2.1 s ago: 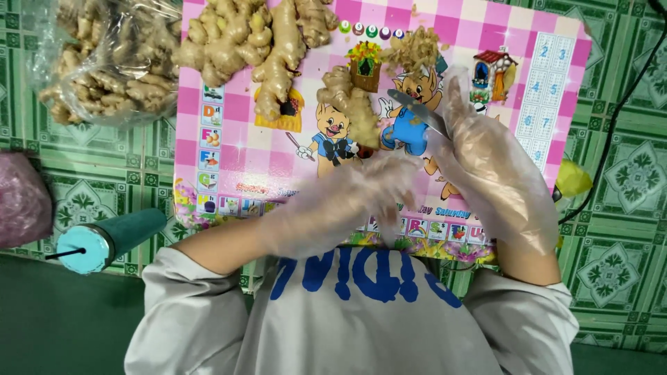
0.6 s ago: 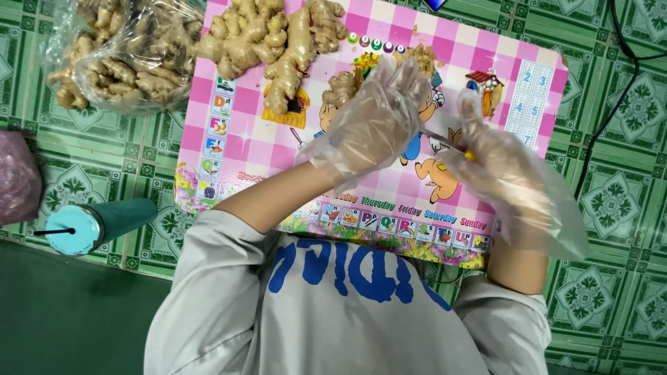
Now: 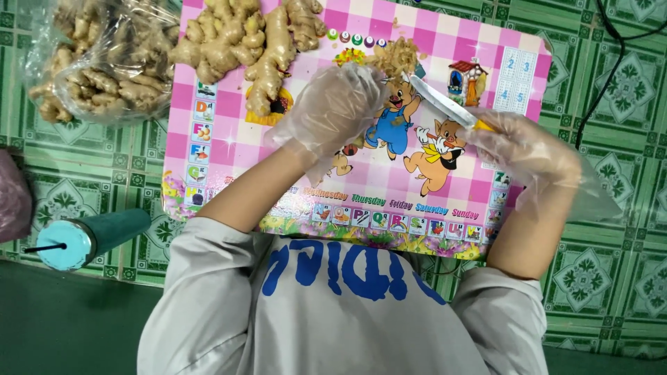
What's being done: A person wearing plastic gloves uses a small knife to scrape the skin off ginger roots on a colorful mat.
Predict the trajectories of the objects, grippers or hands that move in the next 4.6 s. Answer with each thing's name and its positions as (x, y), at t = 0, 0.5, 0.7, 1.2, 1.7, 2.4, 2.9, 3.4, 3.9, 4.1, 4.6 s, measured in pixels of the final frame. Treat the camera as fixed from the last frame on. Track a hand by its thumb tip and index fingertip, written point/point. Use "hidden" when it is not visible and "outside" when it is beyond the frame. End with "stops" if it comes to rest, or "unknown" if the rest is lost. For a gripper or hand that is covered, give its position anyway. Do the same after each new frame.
small knife with yellow handle: (462, 115) (459, 116) (448, 118) (460, 119) (468, 115) (462, 122) (455, 105) (445, 103) (447, 102) (440, 111) (416, 117)
left hand: (369, 99)/(367, 80) (412, 110)/(422, 99) (432, 140)/(463, 109) (412, 101)/(449, 76) (378, 82)/(379, 40) (358, 87)/(379, 51) (414, 108)/(402, 102) (395, 112)/(413, 104) (362, 136)/(359, 126) (309, 100)/(321, 111) (311, 130)/(319, 136)
right hand: (482, 145)/(461, 123) (471, 137)/(450, 122) (471, 149)/(447, 129) (466, 148)/(451, 137) (478, 151)/(459, 131) (482, 157)/(457, 129) (457, 137)/(438, 107) (445, 129)/(435, 94) (446, 121)/(427, 93) (444, 118)/(414, 96) (408, 108)/(395, 120)

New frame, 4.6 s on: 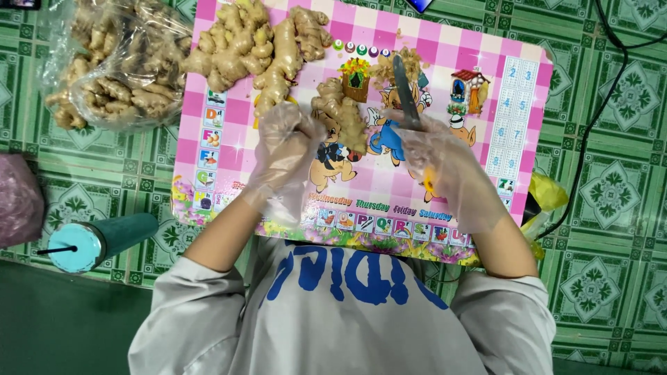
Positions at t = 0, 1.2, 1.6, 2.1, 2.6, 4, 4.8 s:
small knife with yellow handle: (413, 123) (392, 135) (429, 118) (410, 154) (401, 133) (425, 134) (404, 157)
partly peeled ginger root: (343, 115) (347, 118) (368, 125) (374, 134) (359, 115) (364, 114) (359, 117)
left hand: (310, 135)/(317, 141) (365, 126)/(365, 95) (348, 159)/(361, 132) (363, 186)/(382, 128) (359, 154)/(379, 123) (370, 162)/(381, 117) (375, 168)/(386, 120)
right hand: (405, 115)/(393, 126) (386, 128)/(387, 145) (436, 102)/(406, 96) (405, 173)/(402, 130) (404, 152)/(395, 119) (418, 147)/(416, 149) (414, 160)/(399, 127)

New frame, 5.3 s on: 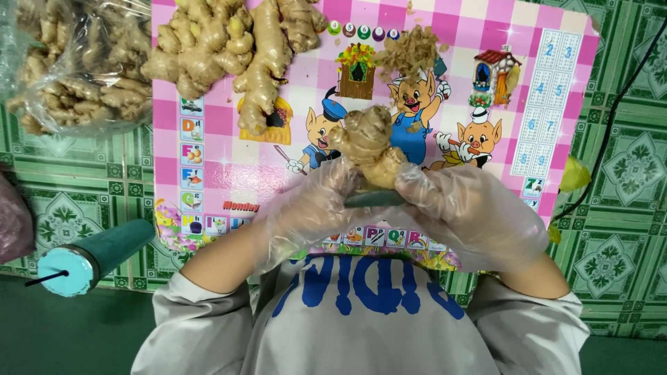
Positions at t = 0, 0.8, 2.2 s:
small knife with yellow handle: (398, 198) (407, 204) (436, 133)
partly peeled ginger root: (370, 149) (368, 165) (361, 140)
left hand: (383, 215)/(399, 172) (389, 220)/(402, 195) (380, 207)/(383, 158)
right hand: (414, 199)/(397, 178) (421, 208)/(407, 177) (469, 171)/(457, 145)

